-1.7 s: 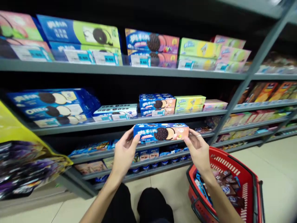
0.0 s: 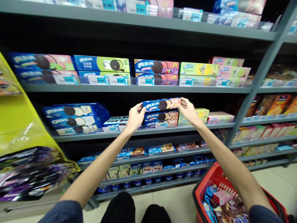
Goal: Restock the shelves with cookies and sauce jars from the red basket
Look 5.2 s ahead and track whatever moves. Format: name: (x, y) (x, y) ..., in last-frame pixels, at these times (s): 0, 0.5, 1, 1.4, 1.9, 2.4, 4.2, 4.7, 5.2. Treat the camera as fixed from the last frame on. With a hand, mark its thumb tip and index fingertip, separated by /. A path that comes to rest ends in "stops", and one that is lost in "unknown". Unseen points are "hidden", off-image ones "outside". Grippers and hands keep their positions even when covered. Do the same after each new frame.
blue Chips Ahoy cookie pack: hidden hidden hidden hidden hidden hidden (209, 206) (209, 200) outside
left hand: (146, 108)/(146, 102) (147, 107)/(147, 103) (148, 113)/(145, 105) (149, 113)/(145, 106) (137, 160)/(137, 158) (131, 215)/(130, 214) outside outside (154, 201)/(163, 212)
right hand: (176, 105)/(178, 97) (174, 107)/(178, 99) (173, 111)/(177, 102) (172, 112)/(177, 101) (210, 164)/(209, 159) (222, 202)/(224, 205) (205, 207)/(208, 206) (208, 206)/(211, 206) outside

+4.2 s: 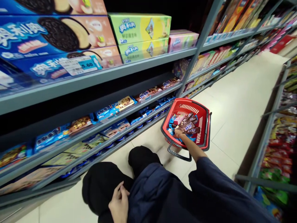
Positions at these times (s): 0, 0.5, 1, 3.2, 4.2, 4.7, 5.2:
blue Chips Ahoy cookie pack: (173, 131) (173, 127) (147, 173) (181, 130) stops
pink and green Oreo wafer box: (179, 120) (179, 120) (179, 120) (176, 120) (139, 132) (138, 127) (127, 110)
red shopping basket: (187, 125) (187, 125) (187, 125) (187, 125) (187, 125) (188, 133) (195, 129)
left hand: (124, 186)/(123, 183) (125, 181)/(125, 177) (127, 159)/(140, 157) (140, 156)/(142, 154) (127, 139)/(135, 130) (122, 133)/(125, 124) (115, 133)/(111, 112)
right hand: (171, 134)/(172, 132) (173, 132)/(175, 131) (155, 183)/(145, 177) (174, 118)/(177, 119) (167, 129)/(166, 123) (172, 145)/(174, 144) (173, 136)/(176, 136)

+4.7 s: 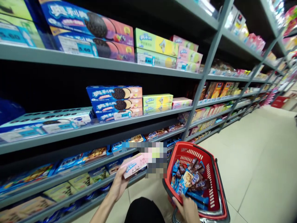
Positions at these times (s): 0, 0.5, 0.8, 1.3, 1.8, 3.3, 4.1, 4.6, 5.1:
pink and green Oreo wafer box: (142, 161) (138, 141) (131, 103) hidden hidden (197, 38) (194, 43) stops
red shopping basket: (195, 182) (204, 180) (204, 172) (201, 171) stops
left hand: (128, 164)/(132, 157) (126, 159)/(128, 143) (114, 142)/(132, 128) unknown
right hand: (176, 198)/(179, 197) (176, 184)/(180, 186) (174, 147)/(172, 152) outside unknown

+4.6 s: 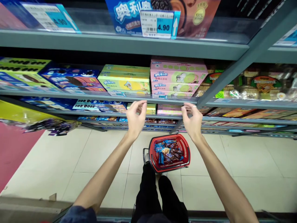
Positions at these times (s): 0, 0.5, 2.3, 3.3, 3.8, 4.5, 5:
blue Chips Ahoy cookie pack: (163, 149) (163, 149) (151, 153) (81, 146) (97, 129) (114, 137) (111, 135)
left hand: (147, 103)/(147, 101) (152, 97)/(152, 95) (119, 170)/(122, 174) (60, 142)/(70, 142) (84, 131)/(86, 128) (105, 133)/(107, 131) (99, 133)/(103, 130)
right hand: (184, 107)/(184, 103) (167, 96)/(167, 96) (152, 155)/(157, 157) (85, 141)/(94, 139) (104, 129)/(107, 126) (119, 140)/(123, 137) (114, 140)/(122, 135)

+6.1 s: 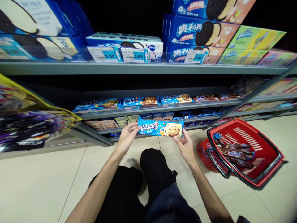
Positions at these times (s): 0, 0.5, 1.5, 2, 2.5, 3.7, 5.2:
blue Chips Ahoy cookie pack: (161, 128) (158, 128) (157, 126) (160, 127) (163, 127) (174, 88) (173, 93)
left hand: (143, 127)/(139, 125) (140, 126)/(138, 125) (140, 125)/(136, 123) (143, 127)/(139, 124) (147, 125)/(142, 124) (163, 90)/(160, 86) (157, 103)/(157, 107)
right hand: (174, 135)/(179, 124) (171, 136)/(176, 125) (172, 132)/(177, 121) (174, 133)/(179, 122) (178, 134)/(183, 123) (185, 89)/(186, 84) (228, 123)/(224, 118)

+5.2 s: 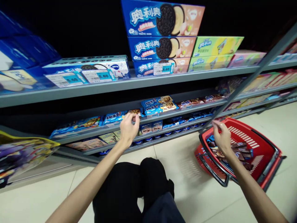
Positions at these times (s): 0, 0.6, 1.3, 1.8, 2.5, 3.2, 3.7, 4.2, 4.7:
small blue cookie pack: hidden hidden hidden hidden hidden (222, 146) (222, 142) (216, 139) (262, 156)
left hand: (138, 116)/(139, 119) (145, 117)/(145, 115) (146, 116)/(146, 116) (146, 116)/(145, 116) (148, 108)/(147, 109) (147, 137)/(149, 138) (145, 148)/(145, 151) (140, 145)/(140, 148) (184, 158)/(185, 155)
right hand: (214, 126)/(211, 121) (179, 126)/(177, 124) (160, 113)/(159, 113) (161, 113)/(159, 113) (169, 101)/(169, 101) unknown

